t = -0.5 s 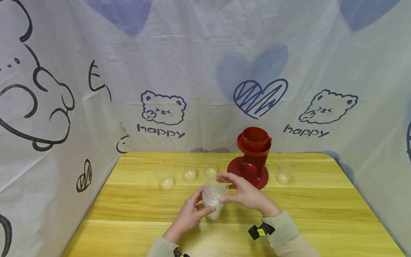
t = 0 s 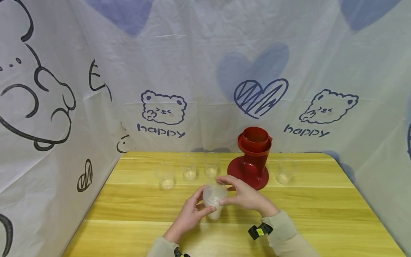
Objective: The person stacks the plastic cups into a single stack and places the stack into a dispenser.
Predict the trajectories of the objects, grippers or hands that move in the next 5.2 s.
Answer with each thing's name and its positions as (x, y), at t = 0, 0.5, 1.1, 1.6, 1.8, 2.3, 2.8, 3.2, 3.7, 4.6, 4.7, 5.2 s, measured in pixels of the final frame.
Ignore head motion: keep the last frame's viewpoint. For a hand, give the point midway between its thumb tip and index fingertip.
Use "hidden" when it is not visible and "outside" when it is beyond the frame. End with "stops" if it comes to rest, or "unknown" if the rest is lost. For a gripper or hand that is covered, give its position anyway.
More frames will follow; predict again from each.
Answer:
right hand: (215, 187) (215, 188) (215, 189) (222, 186) (228, 185) (252, 172) (279, 158) (287, 157) (286, 160) (283, 163) stops

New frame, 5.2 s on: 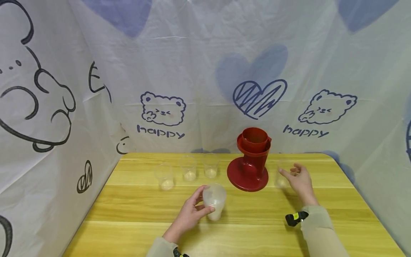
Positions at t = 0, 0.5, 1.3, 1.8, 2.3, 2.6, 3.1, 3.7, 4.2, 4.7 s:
clear plastic cup: (284, 175) (279, 179) (263, 184) (252, 179) (246, 174) (243, 172) (234, 174) (223, 180) (219, 185) (217, 191)
right hand: (282, 164) (275, 168) (260, 170) (250, 168) (246, 163) (245, 162) (233, 165) (222, 171) (219, 176) (217, 181)

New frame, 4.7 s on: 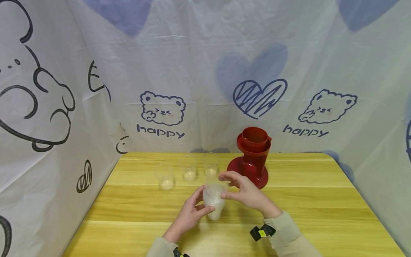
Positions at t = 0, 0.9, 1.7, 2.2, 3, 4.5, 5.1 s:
left hand: (210, 192) (210, 192) (208, 192) (203, 196) (176, 180) (161, 166) (164, 167)
right hand: (217, 181) (216, 188) (215, 190) (213, 193) stops

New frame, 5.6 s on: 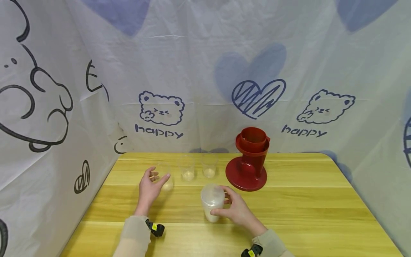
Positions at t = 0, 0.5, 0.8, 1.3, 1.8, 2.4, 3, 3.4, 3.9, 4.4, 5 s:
clear plastic cup: (164, 177) (167, 177) (170, 175) (175, 173) (186, 172) (203, 177) (210, 184) (213, 190) (214, 194) stops
left hand: (163, 168) (166, 167) (169, 166) (175, 165) (184, 166) (199, 171) (206, 178) (209, 181) (209, 186) stops

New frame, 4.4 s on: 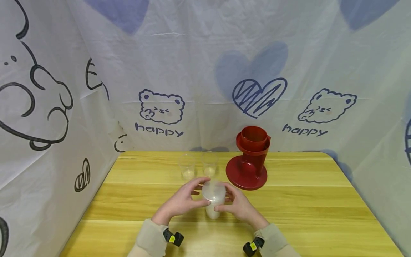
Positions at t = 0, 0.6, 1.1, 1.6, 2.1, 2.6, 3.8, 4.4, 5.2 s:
left hand: (209, 186) (210, 186) (205, 183) (189, 166) (181, 162) (184, 161) stops

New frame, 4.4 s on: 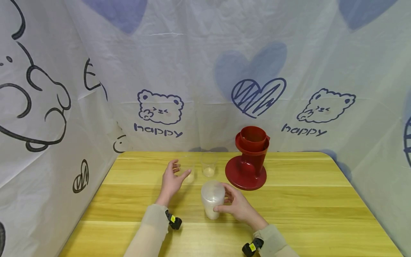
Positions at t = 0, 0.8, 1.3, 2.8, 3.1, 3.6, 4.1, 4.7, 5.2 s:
clear plastic cup: (186, 168) (187, 167) (191, 164) (211, 180) (212, 183) (212, 188) (213, 191) stops
left hand: (184, 163) (185, 160) (188, 158) (207, 174) (208, 176) (208, 180) (208, 183) (209, 186) (209, 187)

